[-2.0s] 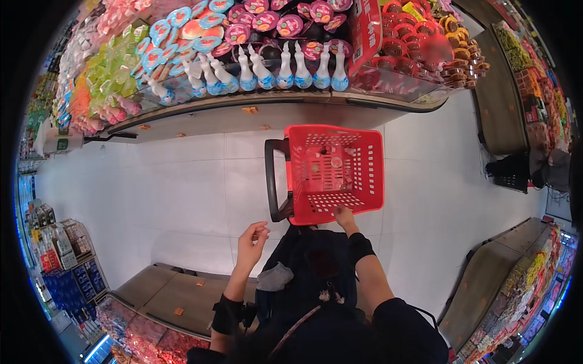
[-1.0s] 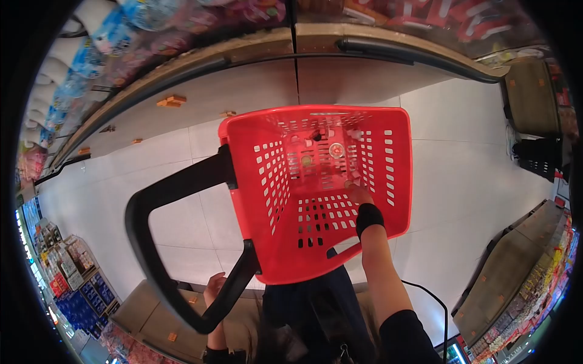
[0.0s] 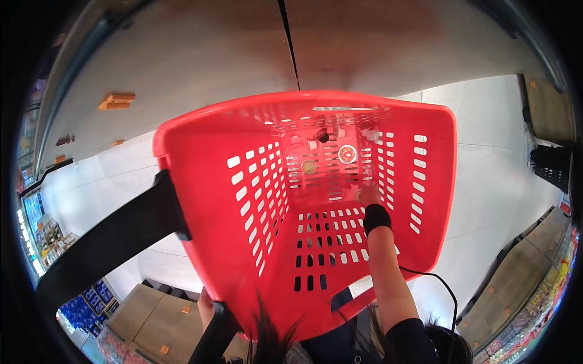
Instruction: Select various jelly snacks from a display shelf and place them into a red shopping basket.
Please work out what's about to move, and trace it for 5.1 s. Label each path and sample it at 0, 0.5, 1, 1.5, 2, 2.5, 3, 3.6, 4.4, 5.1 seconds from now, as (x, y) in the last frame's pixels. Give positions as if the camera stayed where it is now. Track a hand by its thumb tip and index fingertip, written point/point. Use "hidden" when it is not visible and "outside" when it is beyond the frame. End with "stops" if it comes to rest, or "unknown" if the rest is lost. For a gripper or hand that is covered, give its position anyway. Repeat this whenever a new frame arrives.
pink square jelly cup: (354, 193) (362, 210) hidden hidden hidden hidden hidden hidden hidden hidden
right hand: (357, 190)/(361, 184) (357, 208)/(357, 200) unknown

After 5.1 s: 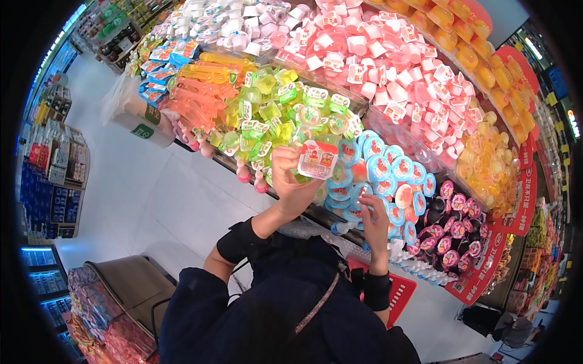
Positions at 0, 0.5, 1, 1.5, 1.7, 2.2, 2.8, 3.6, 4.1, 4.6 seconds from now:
pink square jelly cup: (317, 160) (316, 150) (410, 50) (478, 29) (476, 29) (471, 49) (471, 49) hidden hidden hidden
left hand: (330, 168)/(302, 159) (327, 160)/(303, 150) (364, 78)/(363, 54) (440, 43)/(437, 24) (443, 41)/(439, 25) (434, 38)/(432, 25) (430, 66)/(430, 55) (333, 220)/(334, 209) (293, 276)/(293, 268) (272, 327)/(274, 322)
right hand: (364, 204)/(362, 198) (364, 200)/(362, 194) (368, 197)/(368, 190) (387, 206)/(387, 199) (391, 209)/(392, 202) (397, 211)/(397, 204) (393, 230)/(394, 223) (374, 257)/(372, 252) (334, 282)/(332, 278) (320, 332)/(319, 327)

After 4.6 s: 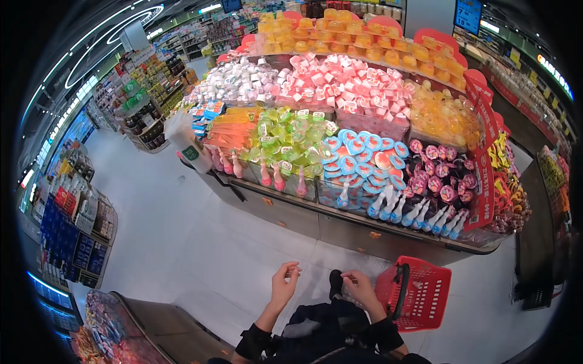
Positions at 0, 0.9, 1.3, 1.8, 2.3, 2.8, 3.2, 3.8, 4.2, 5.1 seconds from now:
round clear green jelly cup: hidden hidden hidden hidden hidden (403, 311) (403, 311) (403, 311) (403, 309) (415, 299)
left hand: (296, 268)/(296, 262) (359, 304)/(360, 298) (412, 309)/(412, 304) (420, 323)/(419, 320) (389, 337)/(388, 334) (370, 334)/(368, 334) (358, 326)/(355, 325) (358, 320)/(357, 319) (358, 321)/(356, 319) (374, 326)/(372, 324)
right hand: (345, 277)/(343, 274) (409, 302)/(408, 299) (441, 308)/(440, 306) (436, 315)/(434, 315) (417, 318)/(416, 320) (413, 307)/(412, 308) (410, 302)/(409, 302) (403, 306)/(403, 307) (405, 310)/(404, 310) (423, 289)/(420, 292)

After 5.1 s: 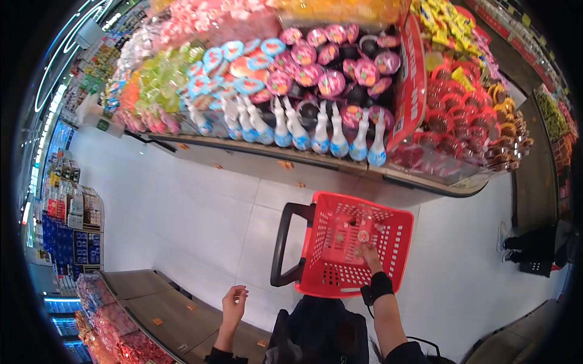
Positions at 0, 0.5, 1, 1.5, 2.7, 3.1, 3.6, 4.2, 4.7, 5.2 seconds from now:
round clear green jelly cup: (360, 251) (350, 256) (320, 289) (260, 301) (154, 247) (127, 218) (134, 182) (142, 140) (142, 115) (142, 104)
left hand: (244, 289)/(244, 286) (262, 308)/(262, 300) (286, 332)/(279, 309) (255, 332)/(231, 304) (130, 259)/(118, 239) (101, 233)/(93, 211) (106, 193)/(103, 172) (115, 143)/(112, 124) (121, 116)/(121, 101) (123, 106)/(123, 91)
right hand: (362, 240)/(359, 243) (354, 256)/(349, 255) (319, 307)/(311, 307) (258, 330)/(242, 321) (129, 255)/(129, 242) (102, 228)/(105, 210) (106, 187)/(110, 173) (117, 135)/(124, 126) (119, 108)/(125, 99) (120, 98)/(126, 90)

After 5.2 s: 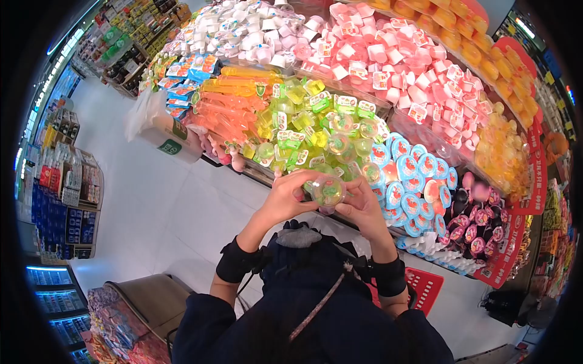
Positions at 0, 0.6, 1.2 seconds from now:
round clear green jelly cup: (327, 191) (318, 172) (318, 172)
left hand: (316, 200)/(320, 174) (307, 182)/(312, 156) (308, 181)/(312, 156)
right hand: (338, 204)/(344, 187) (327, 185)/(335, 169) (327, 183)/(335, 168)

